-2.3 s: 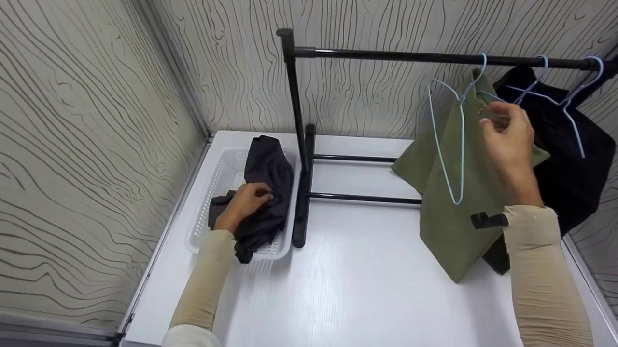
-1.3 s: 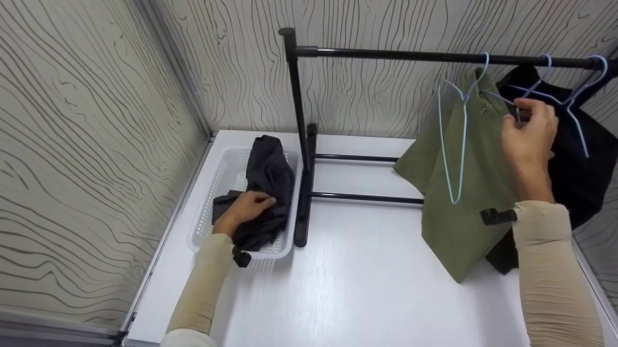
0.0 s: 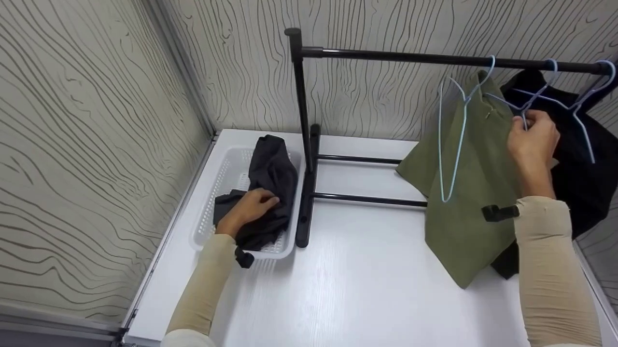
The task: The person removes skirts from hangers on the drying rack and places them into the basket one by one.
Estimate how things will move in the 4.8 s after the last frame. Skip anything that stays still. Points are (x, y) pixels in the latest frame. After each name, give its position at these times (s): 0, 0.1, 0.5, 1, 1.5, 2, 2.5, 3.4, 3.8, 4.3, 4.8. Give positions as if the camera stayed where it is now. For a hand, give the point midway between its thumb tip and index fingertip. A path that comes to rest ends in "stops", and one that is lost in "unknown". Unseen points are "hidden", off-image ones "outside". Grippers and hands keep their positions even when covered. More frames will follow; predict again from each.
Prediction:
olive green skirt: (471, 181) (471, 181) (475, 180) (482, 180) (489, 181) (498, 182) (505, 185) (513, 190) stops
blue wire hanger: (522, 109) (522, 109) (526, 105) (532, 104) (541, 104) (554, 105) (563, 109) (579, 116) (583, 118) (585, 121) (582, 123)
left hand: (286, 210) (286, 209) (286, 209) (286, 209) (286, 210) (286, 210) (286, 199) (283, 181) (284, 178) (288, 169) (289, 160)
right hand: (530, 122) (531, 121) (533, 117) (537, 116) (541, 115) (554, 120) (569, 121) (593, 126) (599, 131) (610, 133) (608, 135)

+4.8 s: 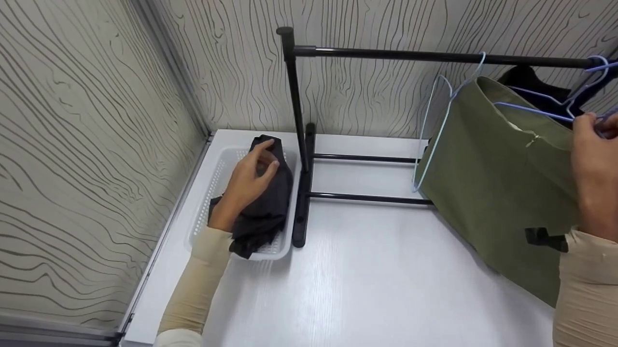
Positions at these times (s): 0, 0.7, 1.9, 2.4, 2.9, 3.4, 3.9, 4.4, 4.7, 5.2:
olive green skirt: (512, 189) (508, 189) (490, 193) (479, 191) (467, 189) (453, 188) (436, 185) (422, 184) (417, 180) (410, 175)
blue wire hanger: (576, 120) (577, 123) (557, 122) (540, 121) (523, 120) (501, 119) (477, 117) (460, 115) (454, 112) (448, 106)
left hand: (284, 160) (288, 159) (298, 157) (310, 148) (325, 140) (338, 134) (347, 132) (349, 130) (348, 127) (348, 125)
right hand: (601, 130) (603, 134) (573, 132) (558, 129) (535, 127) (514, 125) (488, 123) (469, 121) (463, 118) (453, 110)

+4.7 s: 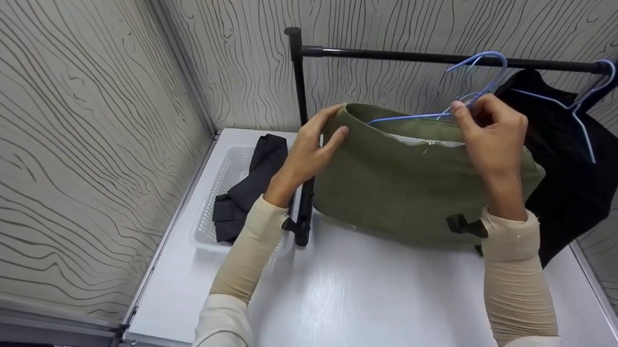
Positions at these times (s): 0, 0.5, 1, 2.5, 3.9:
olive green skirt: (420, 179) (413, 175) (404, 169) (392, 164) (372, 157)
blue wire hanger: (459, 113) (452, 106) (447, 102) (452, 100) (442, 93)
left hand: (353, 126) (353, 124) (345, 121) (327, 109) (318, 94)
right hand: (468, 119) (458, 111) (450, 102) (459, 101) (459, 97)

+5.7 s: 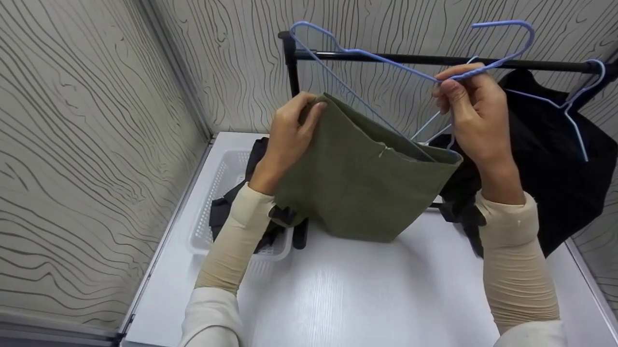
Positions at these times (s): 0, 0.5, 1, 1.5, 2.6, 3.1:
olive green skirt: (359, 173) (355, 179) (342, 185) (335, 184) (322, 179) (309, 174)
blue wire hanger: (415, 89) (420, 89) (420, 101) (419, 107) (417, 117) (417, 117)
left hand: (331, 115) (331, 121) (330, 126) (320, 123) (295, 112) (280, 106)
right hand: (447, 89) (450, 89) (448, 94) (447, 102) (442, 114) (442, 115)

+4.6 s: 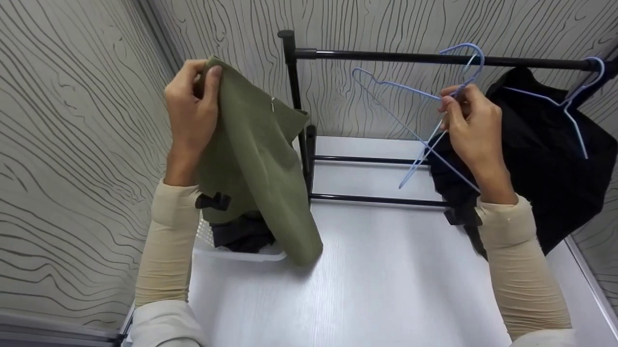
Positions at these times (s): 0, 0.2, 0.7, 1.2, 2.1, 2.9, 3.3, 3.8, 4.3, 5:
olive green skirt: (257, 162) (254, 162) (253, 162) (250, 160) (235, 160) (226, 152) (222, 142) (226, 151) (242, 174) (254, 193)
blue wire hanger: (430, 112) (428, 112) (413, 115) (406, 119) (397, 123) (394, 120) stops
left hand: (226, 78) (223, 78) (223, 79) (216, 74) (200, 71) (183, 59) (176, 48) (183, 60) (211, 93) (238, 122)
right hand: (451, 105) (446, 103) (431, 106) (426, 109) (405, 108) (406, 102) (405, 104) (404, 107) stops

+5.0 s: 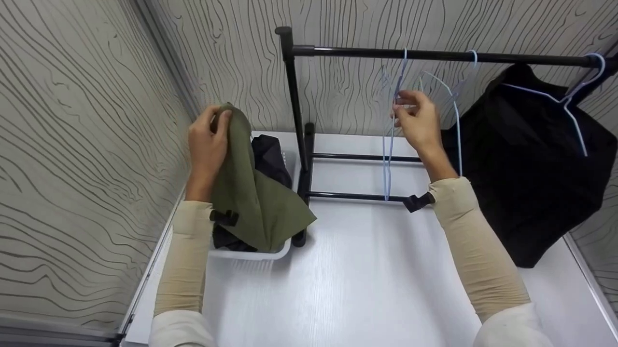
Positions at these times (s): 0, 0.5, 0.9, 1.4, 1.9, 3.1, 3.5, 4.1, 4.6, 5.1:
olive green skirt: (253, 193) (258, 199) (260, 202) (262, 202) stops
left hand: (236, 120) (254, 139) (262, 151) (266, 166) (266, 173) (271, 164) (283, 144) (294, 117) (297, 106) (300, 103)
right hand: (404, 108) (408, 109) (412, 109) (424, 108) (440, 109) (468, 111) (477, 114) (498, 115) (519, 112) (543, 113)

